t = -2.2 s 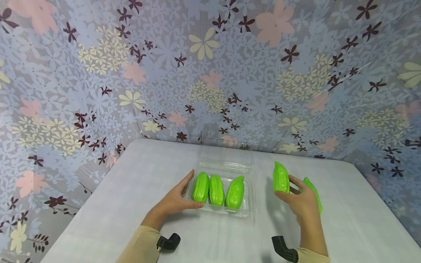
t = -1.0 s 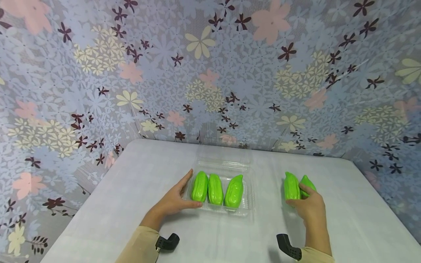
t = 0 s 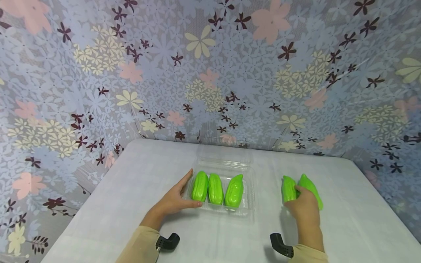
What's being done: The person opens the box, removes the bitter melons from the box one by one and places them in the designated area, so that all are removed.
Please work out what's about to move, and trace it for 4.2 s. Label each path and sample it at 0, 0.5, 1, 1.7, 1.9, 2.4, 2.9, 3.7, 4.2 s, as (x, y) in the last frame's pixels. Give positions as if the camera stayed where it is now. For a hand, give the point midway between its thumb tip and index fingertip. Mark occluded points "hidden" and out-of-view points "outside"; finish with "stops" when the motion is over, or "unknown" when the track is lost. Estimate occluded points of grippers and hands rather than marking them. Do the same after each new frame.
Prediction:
right hand: (296, 193) (298, 192) (298, 187) (296, 173) (292, 170) (279, 170) (270, 170) (260, 172) unknown

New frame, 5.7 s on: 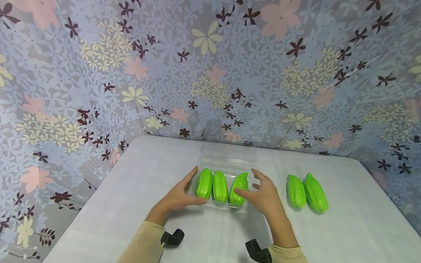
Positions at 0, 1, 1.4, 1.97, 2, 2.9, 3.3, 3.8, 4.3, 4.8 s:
green bitter melon: (239, 189) (239, 189) (239, 189) (238, 188) (238, 188) (237, 186) (237, 185) (236, 185) (236, 183) (239, 179)
right hand: (249, 178) (244, 182) (242, 183) (239, 185) (239, 185) (240, 188) (240, 187) (240, 186) (239, 182) (243, 178)

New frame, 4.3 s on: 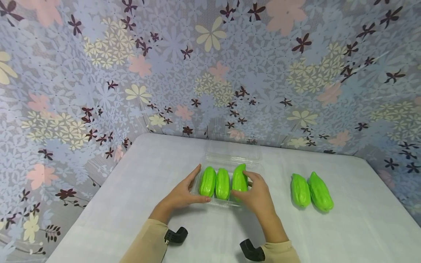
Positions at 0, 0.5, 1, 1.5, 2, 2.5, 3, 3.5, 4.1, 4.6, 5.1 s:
green bitter melon: (239, 181) (242, 178) (248, 176) (256, 174) (267, 174) (278, 177) (281, 182) (281, 184) stops
right hand: (243, 181) (246, 177) (252, 175) (260, 174) (271, 173) (282, 174) (285, 180) (285, 182) (286, 185) stops

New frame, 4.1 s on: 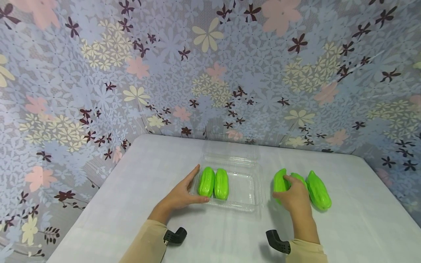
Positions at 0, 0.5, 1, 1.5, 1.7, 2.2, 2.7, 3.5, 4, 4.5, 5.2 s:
right hand: (284, 184) (283, 185) (283, 186) (283, 184) (284, 180) (283, 167) (271, 163) (252, 167) (242, 171) (234, 174) (229, 179)

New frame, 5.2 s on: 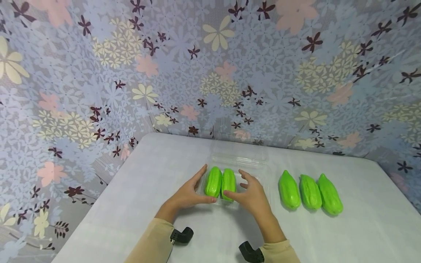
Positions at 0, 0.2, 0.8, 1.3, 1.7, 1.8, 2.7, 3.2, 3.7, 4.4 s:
green bitter melon: (229, 184) (229, 184) (228, 184) (228, 183) (228, 184) (227, 184) (229, 182) (231, 179) (238, 175) (256, 169)
right hand: (237, 180) (235, 180) (232, 182) (232, 183) (231, 183) (231, 183) (233, 182) (235, 179) (242, 174) (260, 168)

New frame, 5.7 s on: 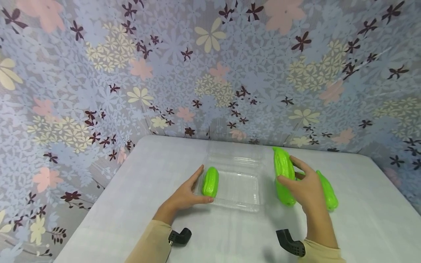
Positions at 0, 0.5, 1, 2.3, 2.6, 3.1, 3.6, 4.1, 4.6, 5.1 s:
green bitter melon: (284, 166) (293, 166) (300, 167) (312, 173) (319, 175) (331, 179) (342, 185) (347, 191) (348, 195) (342, 197)
right hand: (289, 165) (299, 166) (307, 166) (319, 168) (326, 170) (340, 175) (350, 182) (356, 189) (357, 194) (352, 196)

